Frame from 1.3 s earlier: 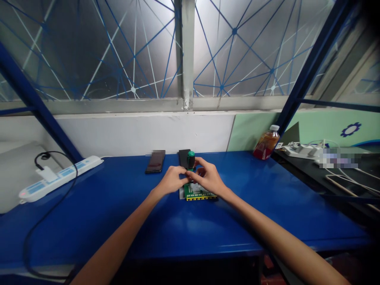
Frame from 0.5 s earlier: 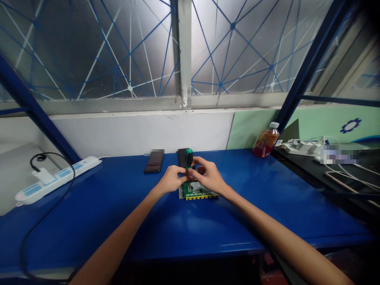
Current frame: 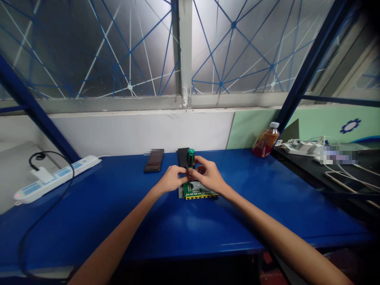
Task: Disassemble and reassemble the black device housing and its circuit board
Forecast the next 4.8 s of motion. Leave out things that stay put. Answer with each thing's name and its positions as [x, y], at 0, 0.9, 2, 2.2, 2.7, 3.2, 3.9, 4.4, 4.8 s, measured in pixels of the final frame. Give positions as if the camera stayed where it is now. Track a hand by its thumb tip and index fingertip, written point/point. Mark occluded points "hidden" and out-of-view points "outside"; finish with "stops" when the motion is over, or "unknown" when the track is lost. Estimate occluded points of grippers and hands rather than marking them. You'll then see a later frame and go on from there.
green and black screwdriver: [191, 160] [189, 160] [189, 161] [189, 162] [190, 162] [189, 162] [210, 146] [213, 161] [213, 162]
black housing base with circuit board and yellow ports: [198, 188] [198, 188] [198, 188] [198, 188] [198, 188] [198, 188] [200, 187] [201, 185] [190, 165]
left hand: [191, 178]/[193, 179] [192, 176]/[191, 180] [189, 176]/[190, 182] [188, 177]/[191, 182] [188, 177]/[192, 181] [188, 177]/[191, 183] [201, 192]/[201, 178] [204, 194]/[203, 179] [187, 159]/[192, 165]
right hand: [191, 170]/[189, 163] [190, 171]/[190, 153] [190, 173]/[188, 158] [189, 172]/[188, 159] [189, 171]/[189, 168] [189, 171]/[189, 167] [208, 152]/[209, 146] [214, 164]/[213, 154] [212, 166]/[213, 155]

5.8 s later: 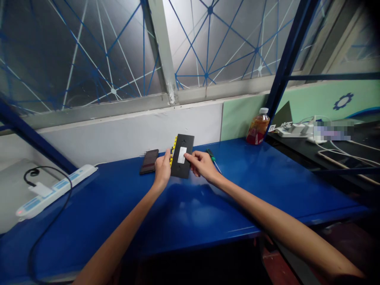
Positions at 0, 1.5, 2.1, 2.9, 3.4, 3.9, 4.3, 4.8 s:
black housing base with circuit board and yellow ports: [182, 156] [183, 161] stops
black housing cover: hidden [167, 162] [168, 163] [168, 163] [168, 163] [170, 165] [170, 163] [176, 159]
left hand: [169, 149]/[176, 158] [171, 156]/[178, 155] [175, 156]/[180, 156] [179, 158]/[181, 156] [179, 158]/[183, 156] [180, 160]/[184, 159] [181, 158]/[184, 156] [180, 158]/[183, 155]

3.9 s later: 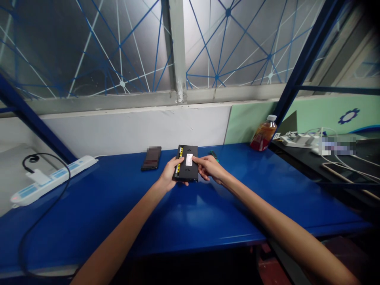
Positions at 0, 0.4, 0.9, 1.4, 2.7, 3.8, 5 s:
green and black screwdriver: [213, 155] [213, 155] [213, 155] [213, 155] hidden [216, 161] [212, 142]
black housing base with circuit board and yellow ports: [188, 163] [188, 161] [187, 161] [194, 155] [186, 174] [178, 173] [178, 180]
black housing cover: [178, 162] [179, 161] [186, 157] [194, 153] [186, 176] [178, 176] [178, 182]
left hand: [186, 159]/[189, 158] [186, 157]/[189, 155] [187, 156]/[189, 155] [192, 166]/[186, 149] [194, 171]/[199, 180] [183, 184]/[187, 163] [194, 190]/[193, 170]
right hand: [191, 157]/[199, 169] [191, 157]/[200, 168] [191, 158]/[199, 167] [191, 161]/[193, 164] [197, 155]/[203, 164] [211, 153]/[220, 148] [210, 143]/[213, 144]

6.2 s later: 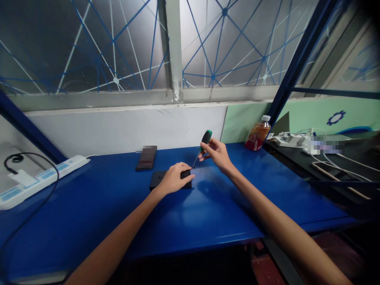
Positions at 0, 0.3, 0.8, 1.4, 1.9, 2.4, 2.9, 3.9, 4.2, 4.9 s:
green and black screwdriver: [205, 142] [204, 143] [204, 143] [205, 143] [212, 139] [214, 140] [212, 140] [213, 142] stops
black housing base with circuit board and yellow ports: [171, 180] [171, 180] [171, 180] [171, 180] [170, 180] [177, 167] stops
black housing cover: [171, 182] [171, 182] [171, 182] [171, 182] [170, 182] [177, 168] stops
left hand: [194, 176]/[194, 172] [193, 171]/[192, 172] [192, 170]/[192, 173] [192, 170]/[193, 173] [196, 186]/[193, 162] [191, 171]/[186, 151] [191, 172]/[187, 152] stops
right hand: [202, 144]/[204, 146] [202, 144]/[203, 146] [201, 145]/[202, 146] [199, 147]/[203, 146] [207, 140]/[213, 142] [209, 138]/[213, 140] [207, 140]/[211, 141] [209, 140]/[215, 133] [209, 141]/[215, 138] [211, 138]/[214, 134]

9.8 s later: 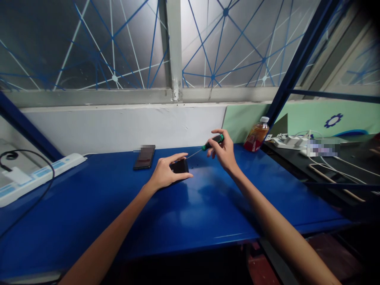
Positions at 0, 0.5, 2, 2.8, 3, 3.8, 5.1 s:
green and black screwdriver: [213, 142] [212, 142] [206, 151] [208, 148] stops
black housing base with circuit board and yellow ports: [177, 169] [177, 169] [167, 180] stops
black housing cover: [177, 169] [177, 169] [167, 182] stops
left hand: [191, 175]/[188, 155] [191, 175]/[188, 155] [194, 184]/[193, 166] [188, 169]/[187, 169] [188, 168]/[187, 171] [186, 168]/[189, 170] [189, 183]/[188, 157]
right hand: [209, 139]/[213, 133] [206, 141]/[211, 133] [200, 150]/[202, 144] [203, 144]/[206, 142] stops

